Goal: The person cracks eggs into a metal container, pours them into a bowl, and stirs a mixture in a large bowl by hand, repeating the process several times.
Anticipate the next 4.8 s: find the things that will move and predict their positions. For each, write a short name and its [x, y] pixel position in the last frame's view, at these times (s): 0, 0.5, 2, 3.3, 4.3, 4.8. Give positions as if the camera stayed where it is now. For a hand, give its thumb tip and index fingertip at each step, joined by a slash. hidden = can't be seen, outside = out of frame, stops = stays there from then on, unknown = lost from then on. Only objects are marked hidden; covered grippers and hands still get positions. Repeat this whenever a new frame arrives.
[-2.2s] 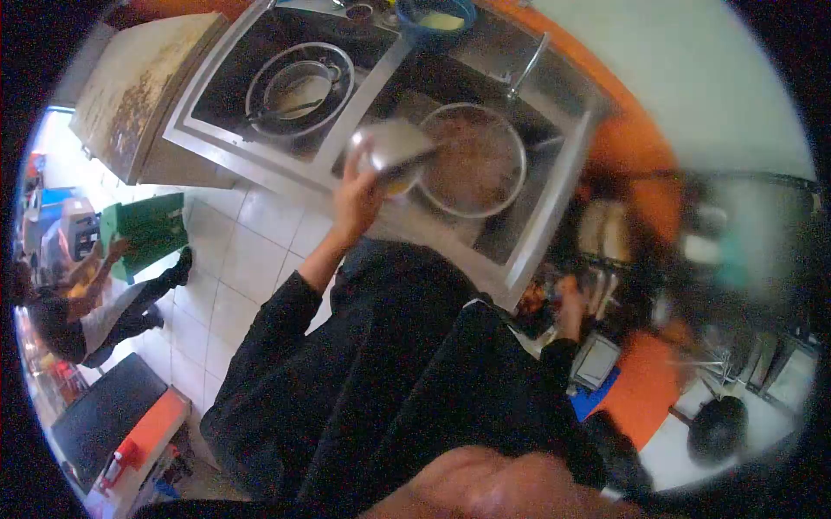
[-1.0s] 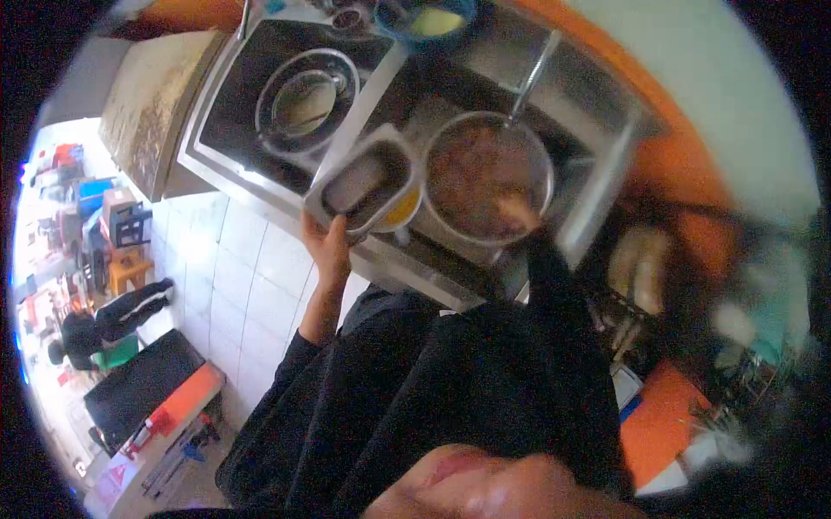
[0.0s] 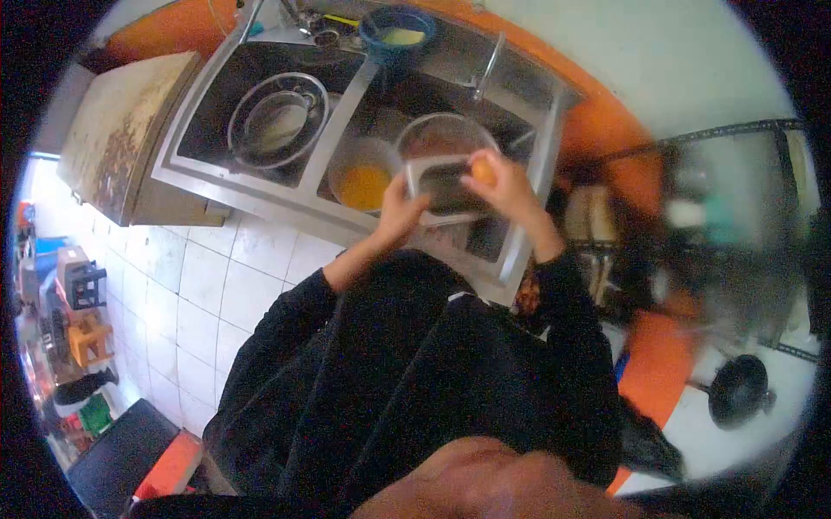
rectangular metal container: [448, 188] [449, 196] [351, 155] [450, 174] [456, 191] [398, 162]
brown egg: hidden hidden hidden [511, 166] [493, 154] [584, 237]
left hand: [427, 198]/[424, 168] [428, 206]/[422, 175] [348, 182]/[342, 184] [421, 185]/[415, 155] [431, 202]/[427, 172] [371, 185]/[368, 166]
right hand: [468, 179]/[480, 160] [455, 178]/[469, 160] [451, 197]/[454, 188] [492, 168]/[505, 150] [469, 167]/[488, 139] [582, 220]/[584, 217]

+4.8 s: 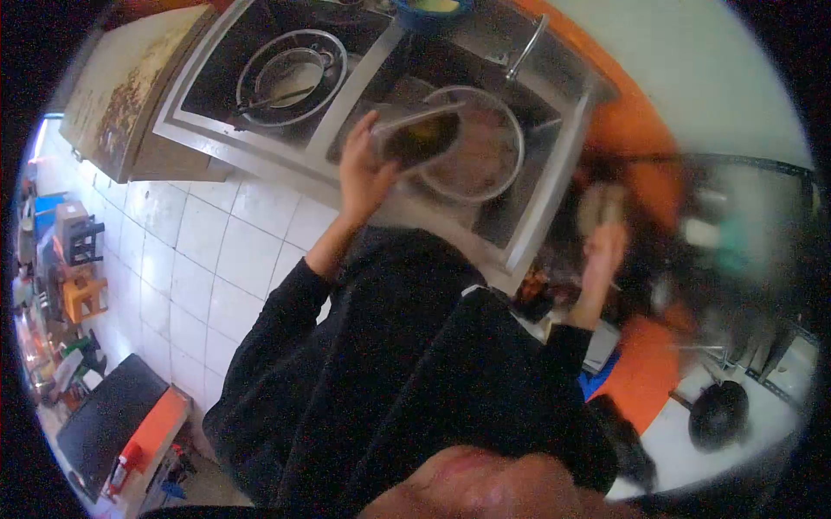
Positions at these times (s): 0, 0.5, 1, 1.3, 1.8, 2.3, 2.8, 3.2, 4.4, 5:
rectangular metal container: [418, 136] [350, 110] [353, 140] [345, 147] [417, 141] [473, 169] [467, 177] [468, 179] [453, 161] [359, 115]
brown egg: hidden hidden hidden hidden [511, 160] [537, 172] [497, 164] [504, 159] [608, 214] hidden
left hand: [386, 158]/[385, 137] [340, 145]/[337, 154] [335, 164]/[309, 151] [331, 177]/[308, 164] [387, 162]/[372, 138] [442, 172]/[441, 148] [444, 183]/[443, 153] [443, 183]/[443, 154] [414, 168]/[413, 138] [348, 146]/[351, 146]
right hand: [602, 224]/[604, 221] [556, 201]/[570, 194] [467, 169]/[471, 161] [460, 170]/[466, 163] [514, 143]/[508, 142] [518, 172]/[535, 158] [479, 175]/[497, 147] [490, 172]/[505, 141] [624, 223]/[624, 210] [529, 169]/[540, 161]

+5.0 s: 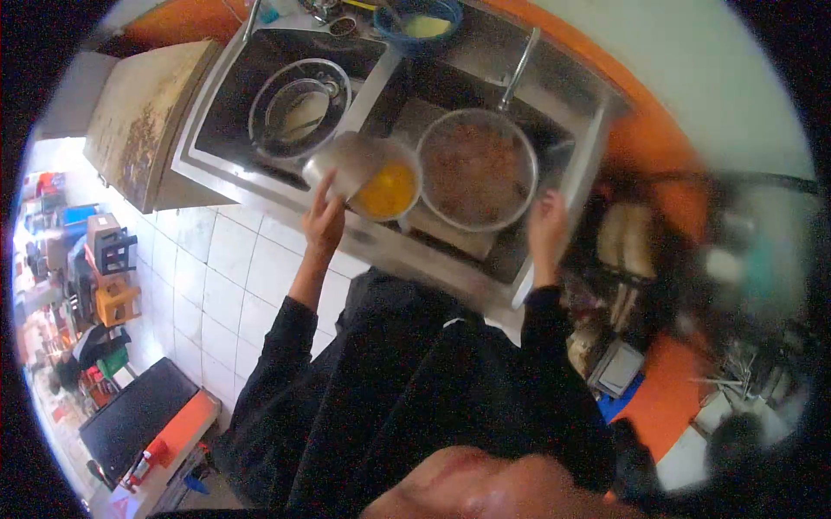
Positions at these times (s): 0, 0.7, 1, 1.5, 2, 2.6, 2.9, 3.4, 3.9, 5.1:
rectangular metal container: [345, 166] [335, 184] [393, 180] [449, 201] [445, 223] [453, 227] [455, 228] [387, 199] [335, 174] [397, 183]
brown egg: hidden hidden [499, 200] [525, 214] [467, 214] [477, 219] [494, 218] hidden hidden hidden
left hand: [337, 199]/[340, 200] [315, 213]/[295, 188] [361, 205]/[348, 179] [411, 212]/[409, 184] [420, 227]/[416, 201] [424, 231]/[421, 201] [423, 233]/[421, 204] [358, 214]/[352, 185] [339, 204]/[338, 202] [366, 205]/[350, 180]
right hand: [533, 205]/[545, 195] [474, 198]/[481, 182] [495, 194]/[503, 189] [508, 213]/[526, 198] [454, 223]/[469, 202] [462, 227]/[475, 200] [476, 223]/[492, 199] [594, 280]/[599, 280] [515, 199]/[531, 189] [503, 198]/[497, 197]

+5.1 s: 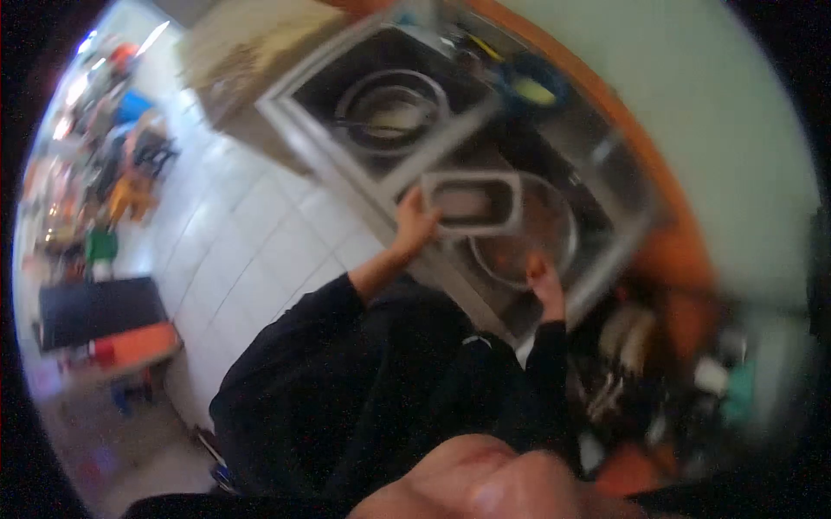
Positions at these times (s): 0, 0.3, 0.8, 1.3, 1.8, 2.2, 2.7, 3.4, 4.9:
rectangular metal container: [471, 204] [505, 235] [504, 247] [507, 256] [510, 260] [501, 247] [483, 229] [489, 243] [490, 242]
brown egg: [535, 266] [579, 271] [530, 249] [534, 254] [547, 255] [604, 327] hidden hidden hidden
left hand: [439, 210]/[433, 184] [475, 234]/[479, 210] [482, 242]/[488, 220] [484, 254]/[492, 229] [483, 254]/[490, 230] [469, 243]/[474, 217] [446, 225]/[451, 196] [453, 241]/[457, 210] [453, 241]/[458, 212]
right hand: [542, 257]/[537, 255] [560, 261]/[575, 252] [515, 250]/[534, 236] [513, 256]/[538, 237] [537, 259]/[548, 237] [607, 322]/[616, 313] [582, 355]/[593, 351] [486, 259]/[492, 255] [461, 269]/[467, 252]

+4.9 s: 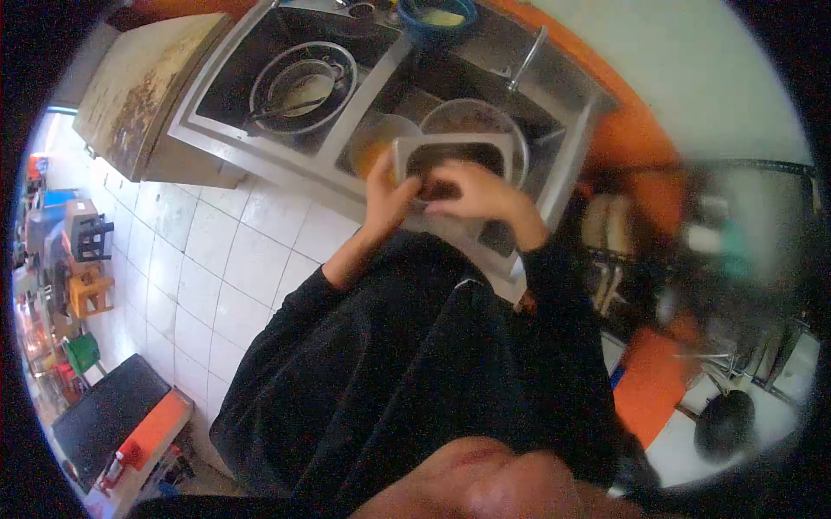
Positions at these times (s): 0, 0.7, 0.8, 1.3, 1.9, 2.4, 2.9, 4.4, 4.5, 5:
rectangular metal container: [453, 169] [421, 143] [415, 140] [396, 134] [384, 123] [397, 133] [444, 153] [476, 176] [457, 168] [367, 126]
brown egg: hidden hidden hidden hidden hidden hidden [529, 165] [604, 222] [607, 259] hidden
left hand: [415, 181]/[410, 150] [380, 164]/[371, 130] [376, 162]/[365, 128] [365, 146]/[359, 125] [358, 137]/[348, 119] [370, 156]/[351, 133] [410, 164]/[404, 139] [438, 179]/[439, 152] [418, 175]/[418, 146] [355, 160]/[360, 159]
right hand: [435, 205]/[434, 186] [607, 270]/[609, 264] [595, 282]/[595, 277] [576, 281]/[579, 281] [484, 176]/[491, 169] [452, 195]/[457, 180] [527, 158]/[529, 151] [615, 220]/[611, 207] [619, 249]/[615, 237] [528, 181]/[539, 171]

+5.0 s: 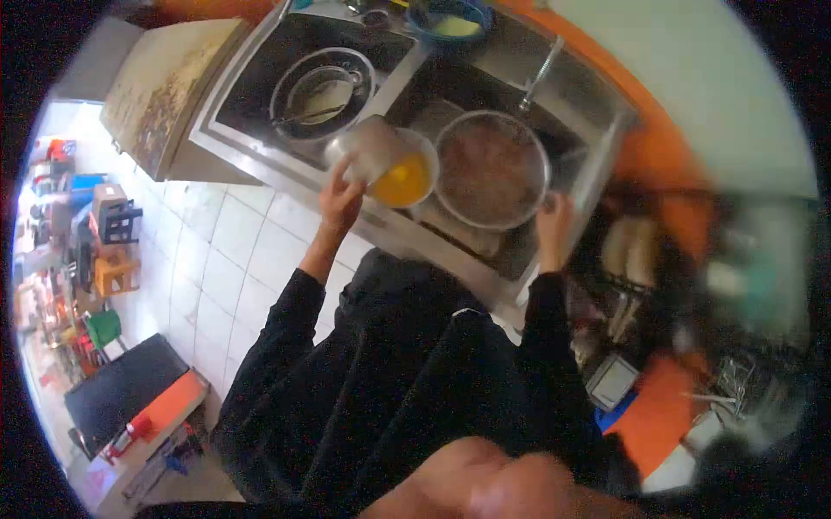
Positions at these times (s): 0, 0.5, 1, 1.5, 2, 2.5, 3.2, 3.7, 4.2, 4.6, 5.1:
rectangular metal container: [367, 149] [374, 174] [387, 174] [434, 166] [474, 189] [478, 200] [487, 217] [461, 197] [457, 202] [458, 206] [447, 209]
brown egg: hidden hidden hidden hidden [534, 209] [513, 199] [545, 206] hidden hidden hidden hidden
left hand: [356, 184]/[360, 183] [347, 198]/[339, 174] [361, 195]/[350, 171] [392, 188]/[379, 164] [440, 194]/[440, 167] [449, 202]/[451, 178] [456, 215]/[457, 190] [419, 202]/[419, 175] [419, 208]/[418, 180] [418, 210]/[417, 186] [421, 220]/[412, 189]
right hand: [541, 205]/[554, 195] [493, 201]/[496, 186] [478, 204]/[477, 191] [537, 206]/[535, 191] [527, 209]/[545, 194] [493, 206]/[516, 180] [529, 214]/[544, 189] [595, 297]/[611, 297] [468, 212]/[464, 203] [467, 223]/[467, 221] [470, 225]/[467, 216]

